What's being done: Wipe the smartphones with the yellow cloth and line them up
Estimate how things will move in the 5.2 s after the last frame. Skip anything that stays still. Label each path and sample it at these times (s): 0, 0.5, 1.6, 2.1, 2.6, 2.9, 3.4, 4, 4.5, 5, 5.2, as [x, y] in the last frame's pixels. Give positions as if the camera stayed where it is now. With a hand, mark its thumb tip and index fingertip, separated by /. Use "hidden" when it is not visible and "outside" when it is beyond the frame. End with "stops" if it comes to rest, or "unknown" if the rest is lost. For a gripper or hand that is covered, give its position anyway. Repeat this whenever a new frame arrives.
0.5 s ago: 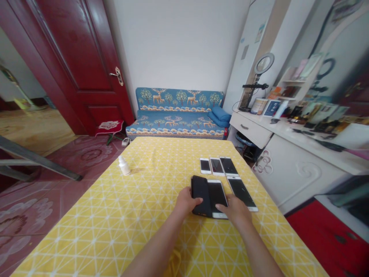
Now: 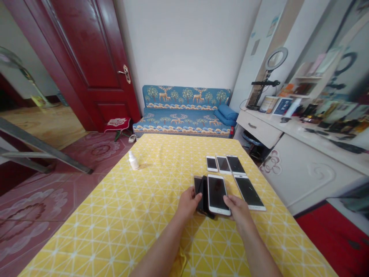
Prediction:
white smartphone with pinkish edge: [217, 194] [210, 196] [203, 193] [197, 188] hidden hidden hidden hidden hidden hidden hidden
large white smartphone: [248, 192] [248, 192] [248, 195] [210, 195] [202, 193] [204, 194] [206, 194] [205, 194] [160, 185] [116, 193] [117, 193]
right hand: [224, 196]/[224, 201] [211, 197]/[210, 195] [243, 193]/[253, 194] [213, 187]/[214, 195] [205, 189]/[209, 183] [201, 195]/[207, 182] [199, 198]/[217, 181] [210, 197]/[218, 184] [218, 194]/[221, 183] stops

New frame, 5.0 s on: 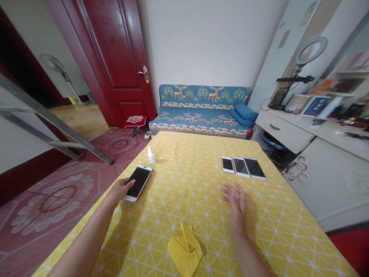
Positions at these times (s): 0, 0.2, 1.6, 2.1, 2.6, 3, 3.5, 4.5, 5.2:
silver-white smartphone with dark screen: [254, 168] [254, 168] [254, 167] [261, 173] [206, 193] [205, 193] [205, 193] [209, 207] [192, 188]
medium white smartphone: [240, 166] [240, 166] [240, 166] [240, 166] [240, 166] [239, 165] [230, 172] [203, 192] [195, 189]
small white smartphone: [227, 164] [227, 164] [227, 164] [227, 164] [227, 164] [227, 164] [226, 164] [224, 165] [204, 191]
left hand: [138, 181]/[136, 185] [135, 181]/[135, 182] [216, 204]/[223, 206] [216, 203]/[217, 198] [199, 192]/[206, 189] [197, 192]/[203, 188] [197, 191]/[205, 188] [203, 194]/[203, 187] [203, 194]/[207, 193]
right hand: [234, 192]/[236, 184] [235, 193]/[238, 185] [253, 171]/[261, 170] [262, 176]/[262, 183] [212, 193]/[216, 201] [237, 168]/[245, 167] unknown

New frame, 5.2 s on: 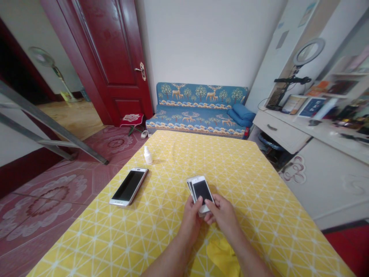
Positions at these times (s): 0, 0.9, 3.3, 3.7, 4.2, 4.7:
silver-white smartphone with dark screen: [190, 190] [208, 185] hidden hidden hidden hidden
medium white smartphone: [193, 192] [209, 191] [133, 184] hidden hidden hidden
small white smartphone: [202, 194] [209, 198] [127, 183] [131, 179] stops
left hand: [201, 197]/[206, 196] [211, 210]/[206, 188] [123, 182]/[126, 181] [138, 190]/[126, 169] [136, 184]/[123, 170] [134, 185]/[122, 171]
right hand: [204, 199]/[205, 201] [203, 202]/[210, 186] [212, 192]/[210, 187] [212, 192]/[210, 187] [212, 192]/[209, 188] [212, 192]/[207, 191]

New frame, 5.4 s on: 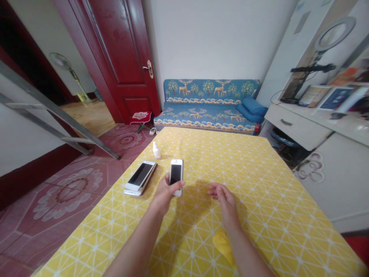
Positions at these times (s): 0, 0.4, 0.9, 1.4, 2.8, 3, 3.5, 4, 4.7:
small white smartphone: [176, 176] [202, 184] [204, 184] [209, 186] [218, 201] [217, 194] [204, 183] [212, 200] [210, 198]
yellow cloth: [223, 245] [223, 245] [230, 198] [211, 187] [223, 182] [220, 183] [215, 188] [220, 189] [221, 186]
left hand: [185, 181]/[178, 178] [198, 183]/[202, 180] [200, 187]/[207, 182] [206, 190]/[211, 184] [216, 198]/[224, 191] [212, 195]/[218, 186] [200, 186]/[202, 178] [209, 193]/[214, 187] [208, 197]/[220, 201]
right hand: [218, 186]/[212, 185] [220, 214]/[220, 208] [236, 188]/[237, 188] [214, 189]/[212, 184] [226, 186]/[223, 175] [223, 189]/[221, 178] [219, 192]/[214, 184] [225, 192]/[222, 184] [227, 187]/[222, 186]

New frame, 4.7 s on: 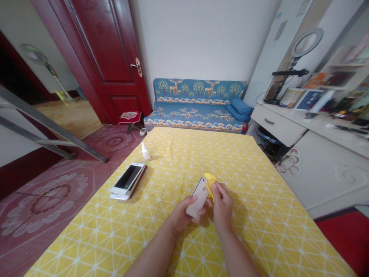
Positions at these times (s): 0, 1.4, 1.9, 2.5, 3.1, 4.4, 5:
medium white smartphone: [128, 177] [128, 177] [128, 177] [128, 177] [128, 177] [161, 176] [193, 188]
small white smartphone: [198, 198] [203, 182] [229, 164] stops
yellow cloth: [210, 185] [196, 222] [196, 222] [196, 222] [193, 206] [201, 191] [201, 188]
left hand: [197, 196]/[209, 199] [200, 196]/[196, 179] [200, 195]/[204, 188] [199, 193]/[202, 186] [186, 185]/[188, 179] [169, 180]/[166, 176] [186, 185]/[196, 182]
right hand: [215, 186]/[211, 184] [209, 187]/[209, 181] [234, 166]/[235, 165] [231, 167]/[232, 164] [195, 205]/[195, 203] [204, 189]/[204, 183] [202, 192]/[201, 184]

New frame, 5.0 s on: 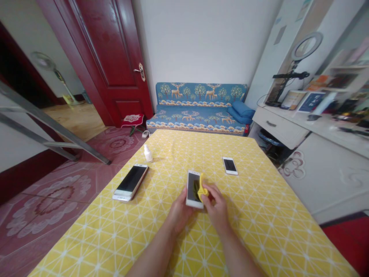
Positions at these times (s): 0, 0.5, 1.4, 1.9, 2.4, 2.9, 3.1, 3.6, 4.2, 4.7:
medium white smartphone: [194, 189] [197, 195] [189, 190] [204, 205] [195, 191] [191, 189] [196, 198] [198, 204] [185, 193] [185, 192]
yellow cloth: [202, 189] [205, 186] [194, 191] [217, 178] [194, 190] [198, 193] [206, 187] [214, 188] [196, 192] [183, 202]
left hand: [187, 187]/[197, 184] [190, 190]/[200, 188] [177, 186]/[196, 188] [202, 200]/[210, 190] [187, 189]/[201, 193] [185, 187]/[189, 188] [194, 193]/[198, 187] [197, 199]/[209, 211] [180, 187]/[189, 184] [176, 186]/[193, 192]
right hand: [204, 194]/[202, 186] [204, 193]/[200, 184] [196, 201]/[191, 193] [215, 186]/[212, 177] [195, 202]/[189, 190] [202, 201]/[197, 192] [208, 197]/[205, 187] [215, 191]/[211, 189] [200, 204]/[193, 197] [184, 210]/[176, 204]

